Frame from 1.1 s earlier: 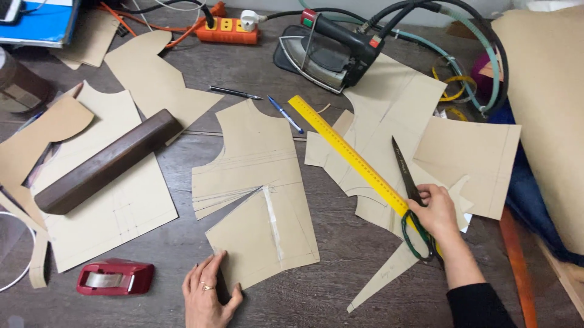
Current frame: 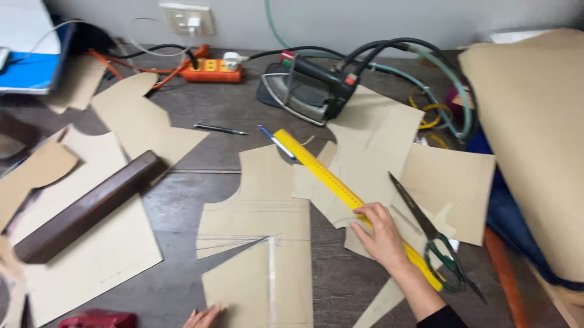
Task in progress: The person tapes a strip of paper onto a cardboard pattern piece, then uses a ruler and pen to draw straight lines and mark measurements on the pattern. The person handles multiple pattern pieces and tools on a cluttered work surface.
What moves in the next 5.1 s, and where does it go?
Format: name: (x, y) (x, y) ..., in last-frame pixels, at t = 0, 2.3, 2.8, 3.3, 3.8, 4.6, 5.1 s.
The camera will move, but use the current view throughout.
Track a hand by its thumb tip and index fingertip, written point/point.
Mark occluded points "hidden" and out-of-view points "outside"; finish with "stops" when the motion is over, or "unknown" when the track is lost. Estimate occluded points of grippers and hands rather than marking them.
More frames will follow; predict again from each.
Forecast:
blue ballpoint pen: (277, 142) (295, 157) (379, 308) (464, 325) outside (405, 239) (446, 234)
transparent French curve: (22, 208) (22, 208) (114, 260) (206, 311) outside outside outside
right hand: (353, 224)/(354, 213) (294, 170)/(294, 165) (373, 309)/(378, 314) (443, 310)/(437, 312) outside (398, 253)/(406, 235) (433, 234)/(435, 239)

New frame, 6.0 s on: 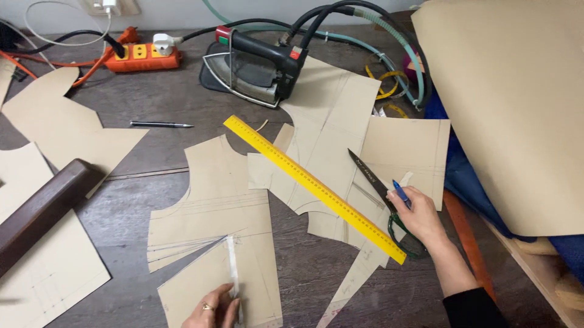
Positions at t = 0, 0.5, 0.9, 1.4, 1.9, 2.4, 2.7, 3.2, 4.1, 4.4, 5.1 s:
green-handled scissors: (385, 196) (395, 204) (385, 193) (395, 202) (392, 197) (401, 206) (417, 205) (419, 214) stops
blue ballpoint pen: (402, 194) (434, 187) (397, 193) (352, 204) (400, 185) (408, 195) (429, 199) (384, 212) (338, 295) (289, 325) (307, 287)
yellow ruler: (315, 188) (315, 188) (315, 188) (313, 182) (317, 189) (317, 189) (317, 189) (330, 173) (320, 190) stops
cream bodice pattern with taped darts: (330, 226) (330, 226) (330, 226) (330, 226) (330, 226) (335, 228) (338, 218) (326, 199) (205, 248) (204, 243) (209, 248)
left hand: (237, 300)/(230, 285) (239, 294)/(231, 290) (238, 291)/(230, 289) (240, 291)/(232, 287) (252, 276)/(243, 267) (329, 232)/(314, 226) (329, 222)/(325, 219) (328, 223)/(323, 212) (148, 257)/(140, 254) (146, 251)/(139, 249) (169, 262)/(164, 258)
right hand: (390, 194)/(391, 197) (421, 188)/(423, 188) (386, 199)/(390, 194) (343, 222)/(350, 204) (383, 200)/(397, 190) (396, 211)/(407, 208) (409, 215)/(423, 210) (379, 225)/(383, 212) (318, 288)/(308, 299) (278, 327)/(281, 317) (283, 292)/(289, 286)

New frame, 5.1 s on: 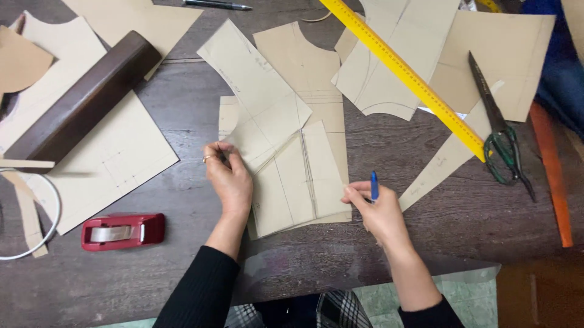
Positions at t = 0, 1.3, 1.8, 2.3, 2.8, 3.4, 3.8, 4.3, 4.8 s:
blue ballpoint pen: (374, 187) (366, 175) (369, 163) (365, 165) (364, 163) stops
cream bodice pattern with taped darts: (274, 141) (279, 142) (283, 133) (280, 136) stops
left hand: (231, 155)/(227, 149) (260, 206)/(243, 190) (263, 192)/(249, 182) (269, 206)/(249, 190) stops
right hand: (349, 189)/(352, 187) (343, 183)/(350, 183) (346, 174)/(355, 172) (343, 179)/(352, 176) stops

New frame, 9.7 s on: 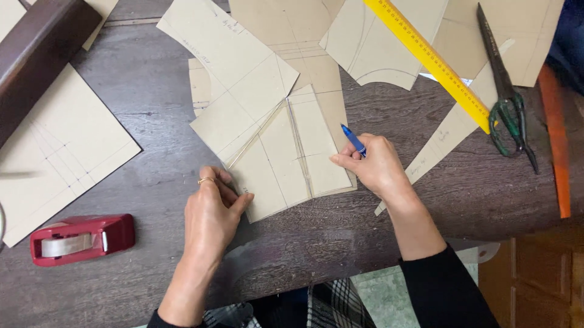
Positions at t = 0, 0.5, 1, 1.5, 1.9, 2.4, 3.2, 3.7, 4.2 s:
blue ballpoint pen: (354, 140) (352, 141) (350, 142) (428, 120) (473, 75) (469, 74) (408, 220) (407, 184) (405, 138)
yellow ruler: (417, 47) (417, 47) (417, 47) (417, 47) (382, 18) (382, 40) (350, 153) (258, 238) (354, 283)
cream bodice pattern with taped darts: (255, 113) (249, 114) (246, 115) (243, 119) (213, 103) (211, 103) (223, 110) stops
left hand: (250, 201)/(228, 184) (264, 195)/(279, 191) (279, 197)/(290, 182) (315, 216)/(322, 189) (283, 193)/(286, 162) (339, 173)/(322, 164) (323, 157)/(288, 153) (256, 239)/(209, 251) (353, 277)/(321, 279)
right hand: (336, 160)/(344, 156) (335, 161)/(343, 158) (335, 161)/(343, 159) (405, 121)/(412, 126) (447, 100)/(463, 82) (448, 95)/(461, 97) (398, 240)/(400, 234) (402, 303)/(405, 306) (400, 126)/(373, 123)

